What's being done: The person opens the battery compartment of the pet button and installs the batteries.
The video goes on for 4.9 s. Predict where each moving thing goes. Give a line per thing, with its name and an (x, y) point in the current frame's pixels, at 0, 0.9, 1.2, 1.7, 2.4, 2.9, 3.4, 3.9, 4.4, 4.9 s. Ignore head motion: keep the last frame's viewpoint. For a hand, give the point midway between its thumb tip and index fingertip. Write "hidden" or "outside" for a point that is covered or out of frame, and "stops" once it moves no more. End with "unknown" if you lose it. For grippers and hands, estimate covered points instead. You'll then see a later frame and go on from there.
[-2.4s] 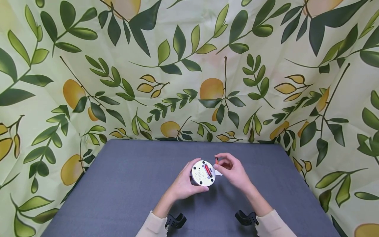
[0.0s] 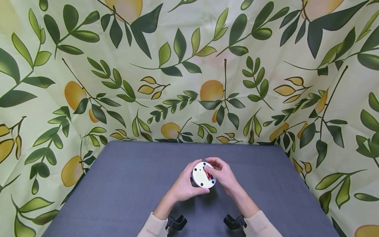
right hand: (207, 166) (207, 170) (206, 169) (208, 167) (214, 165) (217, 167) (217, 170) (216, 173) stops

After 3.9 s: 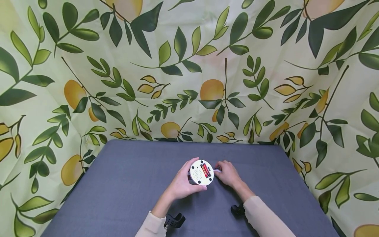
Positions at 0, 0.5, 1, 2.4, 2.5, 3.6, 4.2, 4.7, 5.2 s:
white battery compartment cover: (217, 171) (216, 171) (215, 173) (217, 169) (217, 169) (213, 166) (207, 168) (207, 171) (207, 171)
right hand: (216, 172) (216, 173) (217, 174) (219, 167) (219, 167) (215, 163) (209, 166) stops

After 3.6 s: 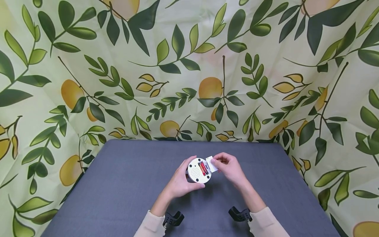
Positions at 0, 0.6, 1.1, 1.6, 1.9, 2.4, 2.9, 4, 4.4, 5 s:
white battery compartment cover: (211, 165) (206, 167) (206, 170) stops
right hand: (214, 162) (208, 165) (207, 167) (206, 167) (206, 167) (206, 168) (207, 167) (206, 170) (206, 170) (204, 172)

